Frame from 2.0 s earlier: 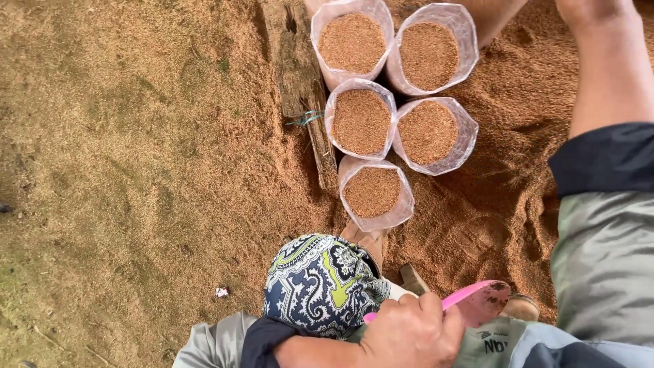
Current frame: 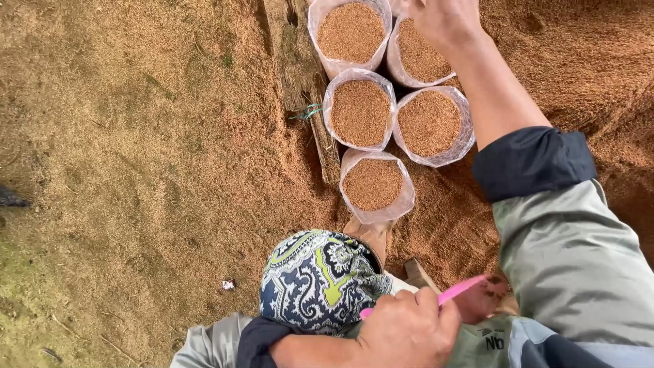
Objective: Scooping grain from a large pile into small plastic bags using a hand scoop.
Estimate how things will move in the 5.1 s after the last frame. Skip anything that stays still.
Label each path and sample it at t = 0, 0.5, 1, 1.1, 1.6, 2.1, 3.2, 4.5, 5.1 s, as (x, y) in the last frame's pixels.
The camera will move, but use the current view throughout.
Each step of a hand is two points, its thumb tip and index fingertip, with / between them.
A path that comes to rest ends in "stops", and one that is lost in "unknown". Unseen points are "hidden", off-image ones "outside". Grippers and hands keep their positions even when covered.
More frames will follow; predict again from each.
pink plastic scoop: (465, 296) (470, 293) (514, 275) (535, 272) outside outside outside outside outside
grain-filled plastic bag: (401, 6) hidden hidden hidden outside stops
left hand: (440, 311)/(433, 312) (445, 313)/(446, 303) (484, 299)/(488, 276) (491, 298)/(502, 278) outside outside (593, 172)/(590, 168) (546, 203)/(542, 193) (548, 214)/(545, 200)
right hand: outside (491, 63)/(480, 46) (586, 316)/(571, 290) (575, 341)/(562, 313) outside/(608, 366) outside outside outside outside

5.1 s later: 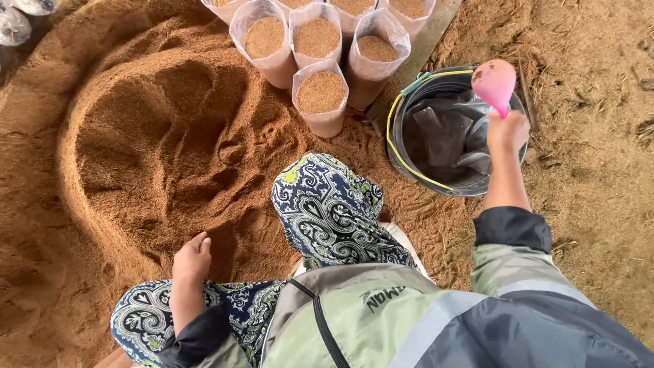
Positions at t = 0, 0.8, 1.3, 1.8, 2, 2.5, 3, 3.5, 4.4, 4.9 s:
pink plastic scoop: (496, 88) outside (237, 135) (200, 198) (200, 196) (237, 171) (243, 172) (240, 181) (213, 175) (215, 171)
clear plastic bag: (465, 128) (433, 41) (218, 205) (217, 233) (213, 234) (202, 212) (201, 217) (229, 227) (204, 240) (223, 226)
left hand: (209, 241)/(207, 235) (215, 239)/(214, 231) (237, 230)/(221, 204) (251, 211)/(254, 218) (247, 216)/(250, 222) (210, 228)/(212, 219) (229, 224)/(236, 219) (206, 239)/(214, 231) (194, 234)/(208, 234) (223, 244)/(193, 224)
right hand: (488, 118)/(498, 122) (514, 45)/(490, 24) (251, 184)/(233, 184) (218, 228)/(223, 191) (213, 223)/(223, 192) (266, 197)/(263, 193) (243, 198)/(242, 198) (238, 210)/(235, 206) (229, 208)/(227, 203) (253, 199)/(247, 194)

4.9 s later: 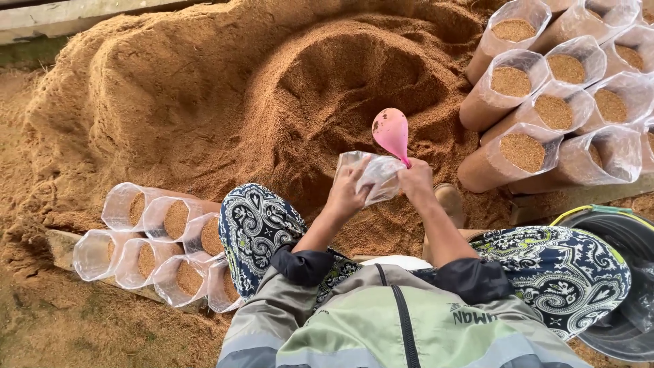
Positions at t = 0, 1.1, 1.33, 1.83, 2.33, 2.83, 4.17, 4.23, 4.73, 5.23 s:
pink plastic scoop: (392, 136) (379, 175) (359, 181) (344, 149) (330, 129) (316, 108) (344, 69) (349, 83) (416, 39) (404, 89)
clear plastic bag: (370, 176) (225, 98) (226, 101) (233, 89) (219, 69) (229, 71) (256, 76) (259, 77) (267, 80) (272, 78)
left hand: (372, 186)/(368, 155) (247, 109)/(212, 106) (248, 114)/(216, 102) (252, 106)/(224, 92) (235, 83)/(210, 76) (246, 87)/(222, 80) (270, 94)/(246, 84) (271, 94)/(247, 84) (278, 96)/(254, 86) (279, 95)/(259, 82)
right hand: (399, 178)/(395, 171) (395, 191)/(391, 182) (376, 190)/(375, 190) (353, 161)/(353, 162) (274, 95)/(271, 108) (339, 107)/(336, 106) (360, 80)/(365, 78) (355, 90)/(368, 91) (421, 59)/(421, 52) (419, 99)/(416, 97)

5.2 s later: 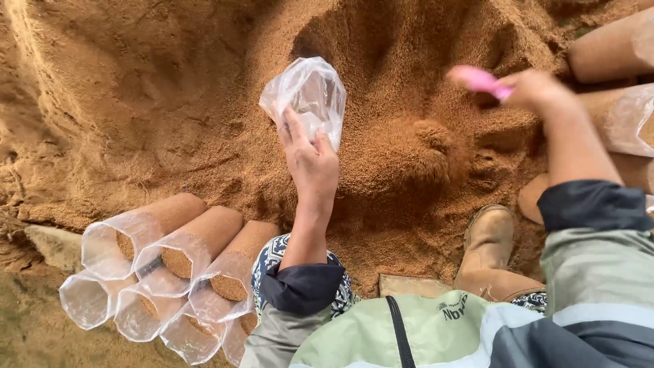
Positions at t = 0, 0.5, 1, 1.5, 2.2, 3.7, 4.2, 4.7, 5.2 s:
pink plastic scoop: (480, 82) (465, 122) (454, 167) (437, 196) (433, 181) (457, 176) (430, 185) (442, 193) (404, 169)
clear plastic bag: (305, 100) (306, 104) (313, 139) (336, 172) (354, 176) (358, 188) (361, 187) (353, 185) (353, 184)
left hand: (314, 131)/(283, 104) (318, 133)/(291, 102) (329, 161)/(306, 122) (352, 189)/(344, 152) (374, 195)/(371, 164) (372, 206)/(361, 170) (379, 214)/(372, 170) (375, 208)/(368, 166) (370, 211)/(365, 164)
right hand: (501, 103)/(494, 95) (490, 142)/(485, 131) (462, 188)/(459, 180) (444, 208)/(439, 204) (443, 196)/(441, 190) (458, 195)/(459, 189) (434, 193)/(434, 186) (451, 203)/(447, 193) (427, 198)/(423, 191)

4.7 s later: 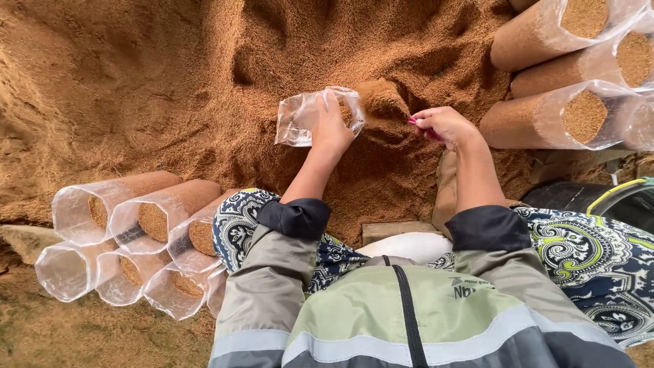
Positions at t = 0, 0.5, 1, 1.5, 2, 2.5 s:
pink plastic scoop: (407, 117) (368, 99) (398, 153) (393, 139) (401, 115) (391, 81)
right hand: (416, 123)/(412, 117) (394, 124)/(390, 118) (407, 160)/(403, 158) (400, 146)/(397, 142) (409, 126)/(403, 119) (404, 114)/(405, 105)

